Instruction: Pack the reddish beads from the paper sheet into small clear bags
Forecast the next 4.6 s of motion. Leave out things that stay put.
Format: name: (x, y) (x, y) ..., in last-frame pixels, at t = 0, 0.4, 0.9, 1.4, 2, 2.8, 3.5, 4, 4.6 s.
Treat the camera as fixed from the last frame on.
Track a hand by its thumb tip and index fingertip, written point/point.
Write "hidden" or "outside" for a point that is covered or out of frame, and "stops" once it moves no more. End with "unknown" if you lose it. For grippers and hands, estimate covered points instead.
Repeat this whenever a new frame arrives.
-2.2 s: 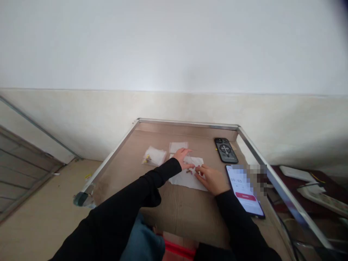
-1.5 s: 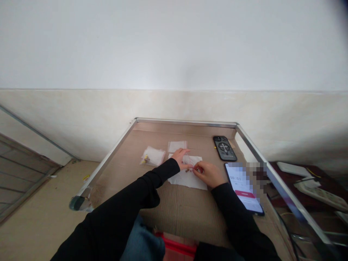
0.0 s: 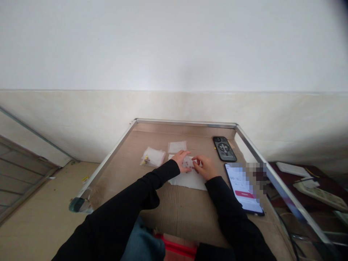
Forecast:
left hand: (191, 172)/(192, 154) (191, 172)/(191, 155) (191, 173)/(192, 154) (191, 164)/(188, 147) (190, 166)/(189, 149) (192, 166)/(191, 150) (190, 152)/(189, 151) (191, 153)/(189, 149) (194, 156)/(190, 152)
right hand: (194, 163)/(192, 161) (191, 167)/(192, 167) (192, 161)/(192, 161) (191, 169)/(192, 166) (193, 166)/(193, 165) (192, 162)/(191, 164) (201, 156)/(199, 151) (200, 157)/(200, 151) (197, 159)/(195, 153)

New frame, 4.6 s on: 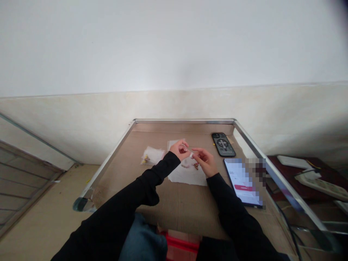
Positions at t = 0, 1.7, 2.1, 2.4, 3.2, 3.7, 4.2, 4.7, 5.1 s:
small clear zip bag: (188, 158) (154, 154) stops
small clear zip bag: (175, 144) (175, 144) (175, 144) (175, 144) (188, 148) (191, 152) (187, 157) stops
left hand: (192, 153)/(188, 149) (149, 149)/(147, 147) (152, 148)/(151, 143) (182, 160)/(183, 152) (190, 162)/(191, 150) (192, 164)/(198, 160) (194, 169)/(189, 155) (193, 164)/(187, 154) (189, 165)/(184, 152)
right hand: (195, 156)/(193, 150) (194, 154)/(194, 148) (195, 154)/(194, 148) (196, 154)/(195, 148) (198, 152)/(197, 148) (199, 151)/(199, 154) (192, 158)/(192, 160) (194, 155)/(192, 159) (191, 164)/(191, 162)

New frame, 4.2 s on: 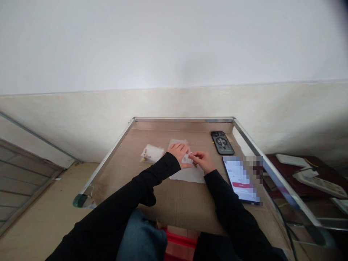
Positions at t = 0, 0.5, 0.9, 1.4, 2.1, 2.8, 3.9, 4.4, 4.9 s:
small clear zip bag: (185, 154) (184, 154) (182, 155) (182, 162) (182, 160) stops
left hand: (193, 167)/(188, 153) (191, 162)/(185, 152) (187, 163)/(183, 150) (188, 172)/(185, 157) (187, 169)/(184, 154) stops

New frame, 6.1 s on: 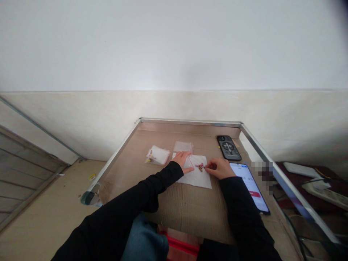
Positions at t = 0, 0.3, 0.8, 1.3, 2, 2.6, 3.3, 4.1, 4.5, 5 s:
thin wooden toothpick: (204, 166) (200, 162) (199, 158) (198, 153) hidden hidden hidden hidden hidden hidden
left hand: (193, 170)/(191, 154) (196, 171)/(194, 155) (196, 168)/(194, 154) (193, 159)/(191, 154) (191, 151)/(190, 158) (190, 152)/(191, 159) (195, 156)/(193, 160) (194, 158)/(192, 164) stops
right hand: (207, 167)/(209, 168) (201, 162)/(202, 163) (192, 163)/(192, 165) (200, 156)/(197, 155) (200, 157)/(199, 150) (199, 159)/(199, 151) (196, 160)/(195, 153) (196, 161)/(194, 153) (197, 163)/(194, 153) (198, 160)/(196, 152)

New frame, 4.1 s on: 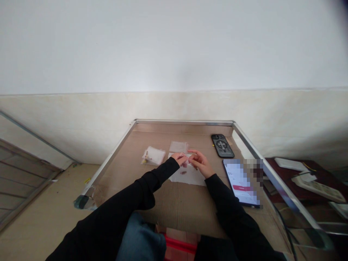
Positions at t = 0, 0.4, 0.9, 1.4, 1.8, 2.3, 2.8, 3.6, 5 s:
small clear zip bag: (184, 164) (184, 164) (186, 164) (190, 163) (184, 151) (155, 154) stops
left hand: (188, 157)/(187, 163) (189, 160)/(187, 164) (189, 158)/(189, 164) (191, 159)/(191, 164) (177, 154)/(174, 153) (151, 148)/(149, 146) (151, 148)/(147, 143) (187, 163)/(185, 153) (193, 164)/(187, 152)
right hand: (190, 160)/(188, 152) (191, 162)/(189, 153) (192, 159)/(190, 152) (196, 157)/(195, 151) stops

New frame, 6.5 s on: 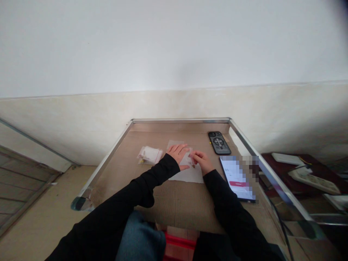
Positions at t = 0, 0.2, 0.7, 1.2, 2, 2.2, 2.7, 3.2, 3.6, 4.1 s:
thin wooden toothpick: hidden hidden hidden hidden hidden hidden hidden hidden (194, 154) (198, 162)
right hand: (191, 154)/(191, 158) (190, 155)/(191, 160) (191, 154)/(190, 157) (190, 163)/(191, 163) (190, 157)/(189, 157) (192, 159)/(191, 158) (191, 164)/(191, 163) (192, 157)/(192, 156) (194, 156)/(193, 155) (199, 163)/(200, 163)

